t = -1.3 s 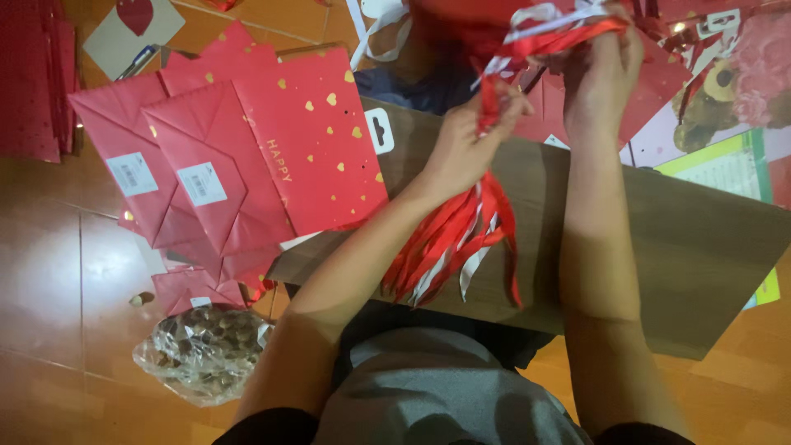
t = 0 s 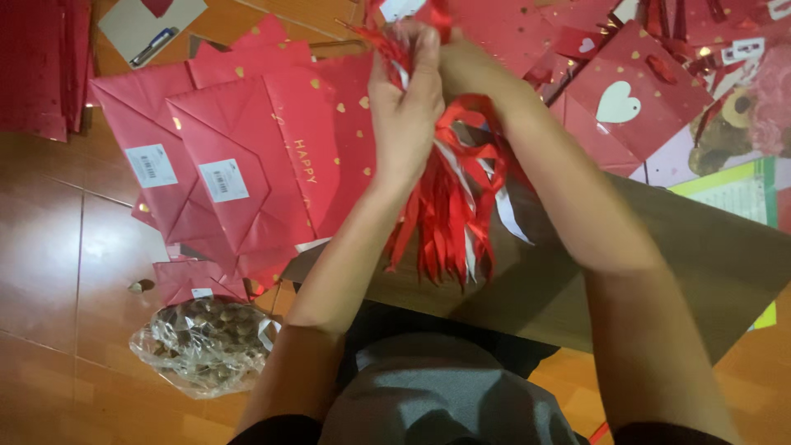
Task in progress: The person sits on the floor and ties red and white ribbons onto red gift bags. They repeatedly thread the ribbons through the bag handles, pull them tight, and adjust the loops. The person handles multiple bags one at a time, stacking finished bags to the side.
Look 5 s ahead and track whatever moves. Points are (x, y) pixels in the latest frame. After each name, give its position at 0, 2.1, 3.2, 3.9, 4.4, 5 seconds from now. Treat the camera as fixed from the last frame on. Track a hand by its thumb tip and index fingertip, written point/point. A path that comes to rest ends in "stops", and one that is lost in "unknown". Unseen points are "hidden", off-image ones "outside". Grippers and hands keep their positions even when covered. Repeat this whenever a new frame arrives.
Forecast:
bundle of red and white ribbons: (442, 185) (446, 206) (485, 253) (493, 260) (499, 262) (522, 284)
red Valentine's gift bag with gold hearts: (414, 15) (637, 60) (635, 162) (649, 165) (649, 165) (649, 185)
white ribbon: hidden hidden (615, 188) (615, 188) (589, 199) (589, 233)
left hand: (429, 45)/(435, 46) (385, 56)/(414, 51) (577, 163)/(579, 154) (577, 197)/(587, 156) (573, 192)/(573, 174) (610, 248)/(603, 204)
right hand: (416, 78)/(398, 35) outside outside (584, 317)/(575, 274) (566, 258)/(587, 227) (624, 263)/(615, 269)

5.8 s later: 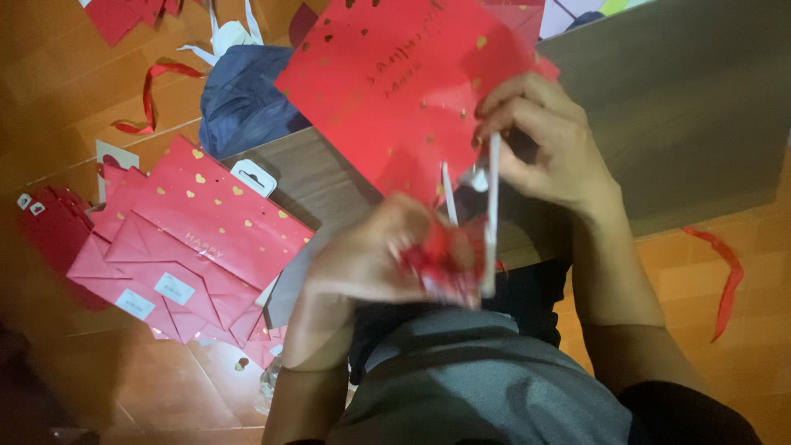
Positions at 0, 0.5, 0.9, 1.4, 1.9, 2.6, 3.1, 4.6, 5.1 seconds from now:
bundle of red and white ribbons: (439, 253) (416, 228) (433, 213) (439, 202) (413, 214) (412, 215) (419, 215) (418, 223) (415, 227)
red Valentine's gift bag with gold hearts: (408, 80) (394, 125) (386, 130) (387, 126) (354, 121) (346, 120) (354, 125) (356, 118) (353, 117)
white ribbon: (492, 204) (492, 126) (456, 56) (397, 84) (436, 160) (431, 167) (432, 167) (385, 113) (389, 121)
white ribbon: (532, 147) (535, 207) (525, 182) (528, 173) (577, 154) (572, 151) (581, 154) (576, 143) (573, 153)
left hand: (465, 296)/(458, 279) (453, 185)/(442, 153) (444, 181)/(447, 140) (453, 137)/(471, 104) (421, 108)/(412, 81) (420, 109)/(407, 93) (423, 115)/(409, 98) (446, 146)/(438, 128) (447, 153)/(438, 137)
right hand: (490, 147)/(489, 142) (515, 142)/(494, 133) (497, 137)/(491, 47) (540, 100)/outside (461, 109)/(456, 78) (441, 113)/(438, 94) (456, 107)/(453, 99) (468, 141)/(472, 133) (469, 153)/(477, 144)

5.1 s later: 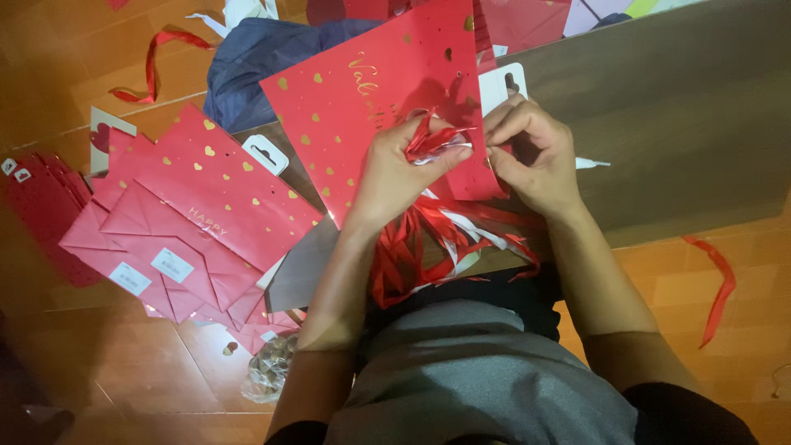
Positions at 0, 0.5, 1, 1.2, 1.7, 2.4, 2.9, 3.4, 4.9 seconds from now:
bundle of red and white ribbons: (426, 225) (438, 228) (441, 226) (443, 221) (439, 224) (404, 228) (261, 282) (380, 215) (380, 218)
red Valentine's gift bag with gold hearts: (377, 109) (374, 110) (373, 101) (382, 91) (382, 96) (379, 98) (474, 68) (402, 81) (375, 120)
white ribbon: (407, 116) (410, 125) (406, 116) (391, 97) (394, 104) (415, 135) (287, 230) hidden hidden
white ribbon: (590, 163) (582, 189) hidden hidden hidden hidden hidden (477, 138) (424, 131)
left hand: (465, 153)/(456, 136) (462, 159)/(453, 138) (462, 149)/(454, 131) (464, 144)/(452, 122) (454, 135)/(447, 121) (384, 128)/(382, 120) (232, 284)/(261, 220) (439, 135)/(424, 95) (430, 142)/(403, 77)
right hand: (487, 154)/(497, 147) (484, 153)/(492, 150) (482, 147)/(494, 141) (483, 143)/(501, 133) (476, 136)/(487, 128) (479, 143)/(480, 123) (513, 146)/(487, 148) (502, 151)/(487, 148) (480, 153)/(482, 145)

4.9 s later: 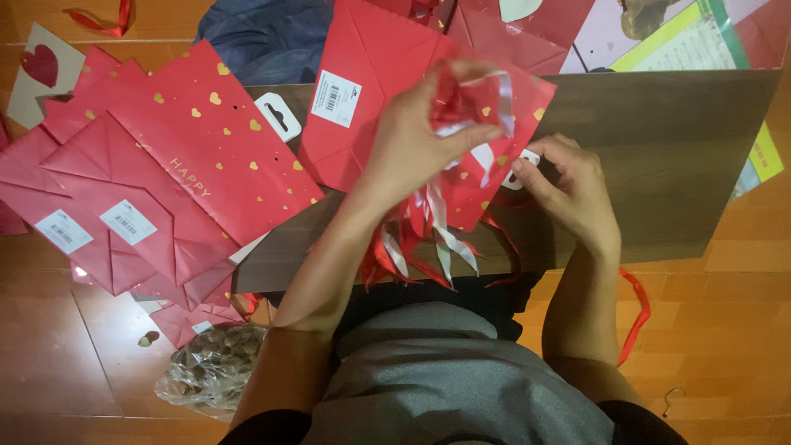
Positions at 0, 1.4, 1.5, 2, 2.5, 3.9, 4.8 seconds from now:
bundle of red and white ribbons: (420, 204) (433, 205) (433, 205) (433, 224) (430, 236) (428, 217) (427, 211)
red Valentine's gift bag with gold hearts: (420, 111) (414, 102) (413, 103) (414, 104) (428, 102) (411, 103) (404, 101)
white ribbon: (488, 130) (487, 130) (484, 124) (495, 113) (495, 81) (451, 71) (444, 62)
left hand: (491, 141)/(484, 75) (488, 127)/(480, 104) (487, 120)/(471, 95) (474, 213)/(515, 179) (490, 188)/(511, 156) (482, 140)/(467, 125) (476, 133)/(473, 102)
right hand: (514, 165)/(516, 159) (511, 142)/(514, 131) (513, 140)/(513, 126) (519, 127)/(518, 113) (565, 114)/(554, 96) (506, 151)/(501, 144) (547, 133)/(512, 127)

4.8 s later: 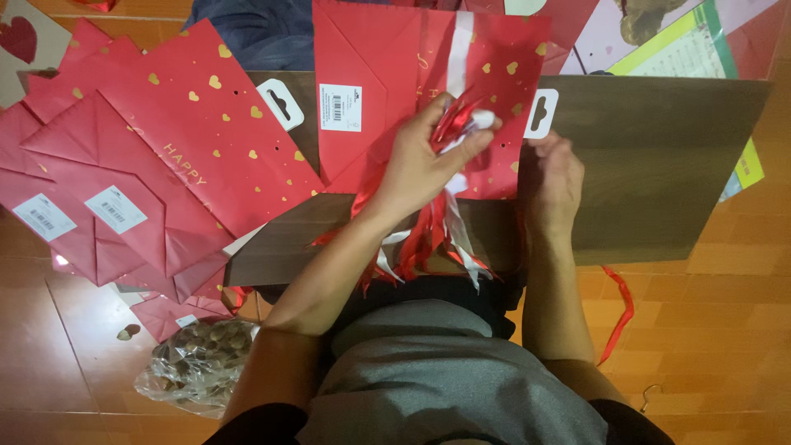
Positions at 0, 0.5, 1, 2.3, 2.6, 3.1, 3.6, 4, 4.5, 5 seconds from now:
bundle of red and white ribbons: (433, 213) (376, 236) (369, 265) (385, 235) (391, 235) (384, 238) (350, 206) (357, 210) (334, 210) (397, 209)
red Valentine's gift bag with gold hearts: (423, 99) (422, 103) (525, 66) (139, 125) stops
white ribbon: (460, 62) (412, 155) (441, 153) (415, 159) (422, 159) (425, 184) (362, 173) (357, 159) (355, 158) hidden
red ribbon: hidden hidden hidden hidden hidden (450, 190) (450, 190) (450, 190) (420, 188) (461, 198)
left hand: (488, 136)/(485, 104) (415, 206)/(424, 186) (422, 246)/(428, 231) (430, 166)/(436, 127) (432, 157)/(440, 127) (421, 149)/(441, 133) (300, 71)/(345, 66) (293, 88)/(338, 97) (361, 154)/(315, 98) (444, 131)/(436, 83)
right hand: (555, 140)/(520, 132) (517, 149)/(520, 129) (654, 140)/(695, 103) (449, 172)/(446, 162) (465, 188)/(452, 179) (436, 212)/(434, 209) (428, 276)/(430, 273) (470, 210)/(465, 196) (446, 185)/(452, 177) (482, 146)/(486, 140)

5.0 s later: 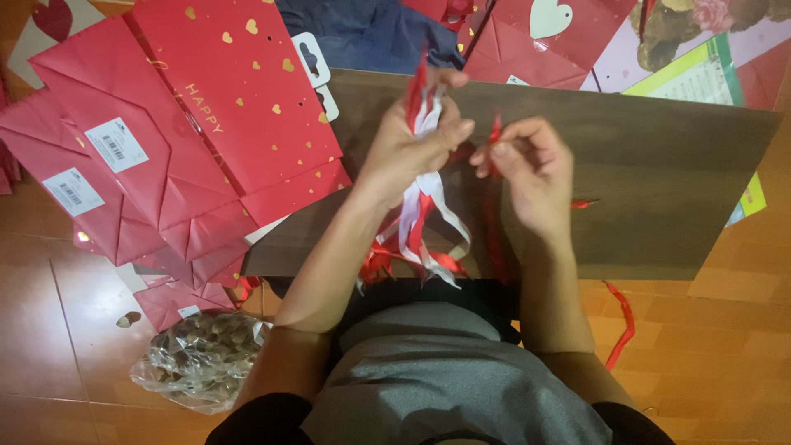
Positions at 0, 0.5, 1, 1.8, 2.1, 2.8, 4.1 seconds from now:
bundle of red and white ribbons: (414, 204) (428, 209) (447, 185) (565, 159) (483, 166) (502, 160) (383, 226)
red ribbon: (494, 185) (471, 193) hidden hidden hidden hidden hidden
red ribbon: (581, 204) (581, 204) (581, 204) (581, 204) (581, 204) (581, 204) (489, 206)
left hand: (465, 130)/(459, 84) (484, 157)/(488, 146) (422, 77)/(395, 27) (439, 119)/(456, 115) (426, 118)/(470, 104) (471, 164)/(478, 132) (230, 160)/(391, 176)
right hand: (498, 147)/(502, 142) (468, 203)/(481, 129) (449, 215)/(451, 232) (546, 141)/(522, 152) (464, 191)/(464, 188) (478, 180)/(475, 166) (497, 212)/(502, 195)

